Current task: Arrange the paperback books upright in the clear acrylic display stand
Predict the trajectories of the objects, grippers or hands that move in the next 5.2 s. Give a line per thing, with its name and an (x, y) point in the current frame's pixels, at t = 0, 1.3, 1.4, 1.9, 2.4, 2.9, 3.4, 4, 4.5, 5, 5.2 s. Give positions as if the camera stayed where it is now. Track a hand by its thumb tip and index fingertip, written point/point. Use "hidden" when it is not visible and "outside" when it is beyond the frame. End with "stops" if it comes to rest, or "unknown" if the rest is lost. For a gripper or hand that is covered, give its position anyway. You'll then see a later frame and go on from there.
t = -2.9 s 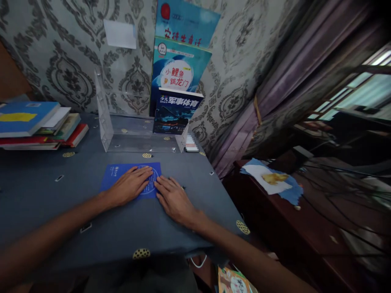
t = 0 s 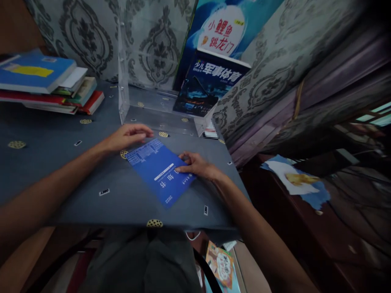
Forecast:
dark blue notice booklet: (162, 170) (167, 162) (167, 162) (167, 162) (167, 162) (165, 163) (174, 155) (206, 108) (223, 66) (220, 75) (217, 77)
left hand: (148, 136)/(153, 134) (143, 143)/(154, 128) (142, 142)/(154, 127) (151, 149)/(154, 128) (152, 157)/(154, 137) (176, 157)/(167, 145) (180, 135)/(170, 137) (189, 96)/(182, 103) (196, 63)/(194, 68) (193, 66)/(195, 69) (191, 69)/(193, 72)
right hand: (173, 172)/(178, 163) (185, 161)/(182, 153) (170, 155)/(169, 149) (144, 181)/(137, 175) (192, 180)/(187, 171) (185, 184)/(177, 182) (198, 165)/(209, 148) (218, 119)/(211, 127) (238, 76)/(229, 84) (235, 81)/(227, 84) (231, 83)/(224, 88)

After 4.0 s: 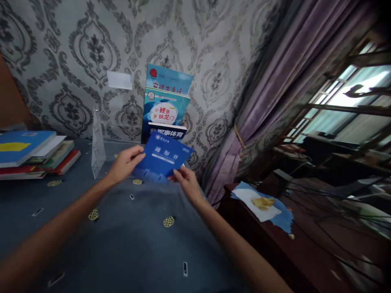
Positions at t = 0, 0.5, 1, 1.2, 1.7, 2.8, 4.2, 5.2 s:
dark blue notice booklet: (162, 160) (168, 132) (170, 135) (169, 136) (168, 138) (164, 140) stops
left hand: (146, 154)/(144, 158) (148, 132)/(149, 134) (148, 132)/(151, 133) (148, 134)/(151, 134) (149, 139)/(149, 140) (148, 142)/(148, 139) (148, 142)/(148, 141) (108, 161)/(114, 155)
right hand: (171, 167)/(172, 172) (179, 136)/(177, 140) (180, 138)/(177, 139) (178, 139)/(176, 141) (177, 146)/(178, 146) (176, 148)/(177, 143) (175, 149)/(176, 145) (172, 159)/(178, 148)

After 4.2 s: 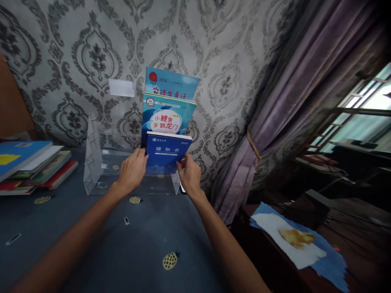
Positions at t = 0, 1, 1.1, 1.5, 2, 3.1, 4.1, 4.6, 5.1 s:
light blue paperback with yellow heart: (13, 158) (13, 158) (13, 158) (13, 158) (13, 158) (13, 158) (13, 158) (13, 158) outside
left hand: (146, 155)/(146, 153) (97, 179)/(106, 170) (65, 178)/(72, 169) (15, 174)/(2, 171) (48, 181)/(58, 171) (149, 147)/(146, 141) (147, 149)/(145, 146) (140, 155)/(138, 145) (26, 175)/(20, 159)
right hand: (178, 163)/(178, 158) (174, 175)/(181, 162) (173, 184)/(182, 168) (168, 190)/(169, 179) (174, 171)/(178, 161) (178, 141)/(182, 140) (181, 147)/(182, 145) (181, 155)/(188, 148) (161, 209)/(159, 204)

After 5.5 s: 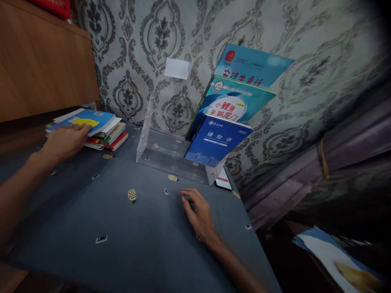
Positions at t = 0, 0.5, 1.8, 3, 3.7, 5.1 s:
light blue paperback with yellow heart: (82, 122) (107, 162) (161, 202) stops
left hand: (87, 134)/(90, 133) (126, 176)/(123, 170) (140, 186)/(148, 175) (139, 175)/(147, 167) (149, 190)/(155, 186) (149, 220)/(159, 209)
right hand: (183, 197)/(177, 196) (121, 155)/(112, 159) (145, 197)/(147, 183) (145, 190)/(138, 185) (188, 192)/(180, 189) (187, 190)/(178, 190)

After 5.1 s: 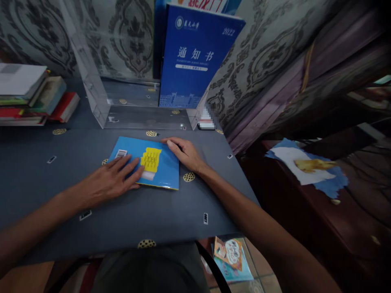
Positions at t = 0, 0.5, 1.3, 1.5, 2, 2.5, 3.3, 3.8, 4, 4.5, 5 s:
light blue paperback with yellow heart: (145, 163) (145, 129) (155, 165) stops
left hand: (135, 182)/(144, 169) (108, 141)/(113, 149) (129, 152)/(123, 161) (130, 148)/(130, 148) (132, 151)/(134, 148) (133, 150)/(134, 148) (170, 177)/(183, 182) (151, 169)/(165, 165) (143, 174)/(156, 160) (143, 165)/(154, 155) (142, 162)/(140, 145)
right hand: (165, 141)/(158, 145) (179, 131)/(169, 132) (165, 151)/(173, 155) (167, 149)/(180, 155) (135, 145)/(122, 137) (176, 138)/(167, 131) (168, 140)/(164, 132) (164, 144)/(158, 137) (132, 171)/(121, 160) (139, 188)/(140, 160) (161, 165)/(162, 147)

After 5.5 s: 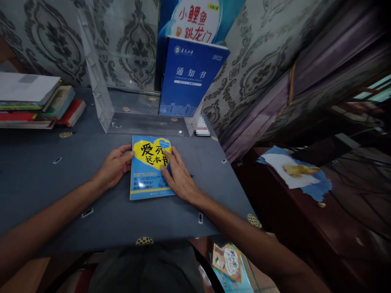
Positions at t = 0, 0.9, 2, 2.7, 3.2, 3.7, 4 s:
light blue paperback with yellow heart: (153, 167) (157, 147) (163, 147) (165, 144) (163, 144) (161, 143) (160, 145)
left hand: (136, 151)/(136, 145) (140, 136)/(141, 126) unknown
right hand: (160, 167)/(162, 150) (173, 143)/(170, 133) (175, 160)/(177, 145) (179, 153)/(177, 147) unknown

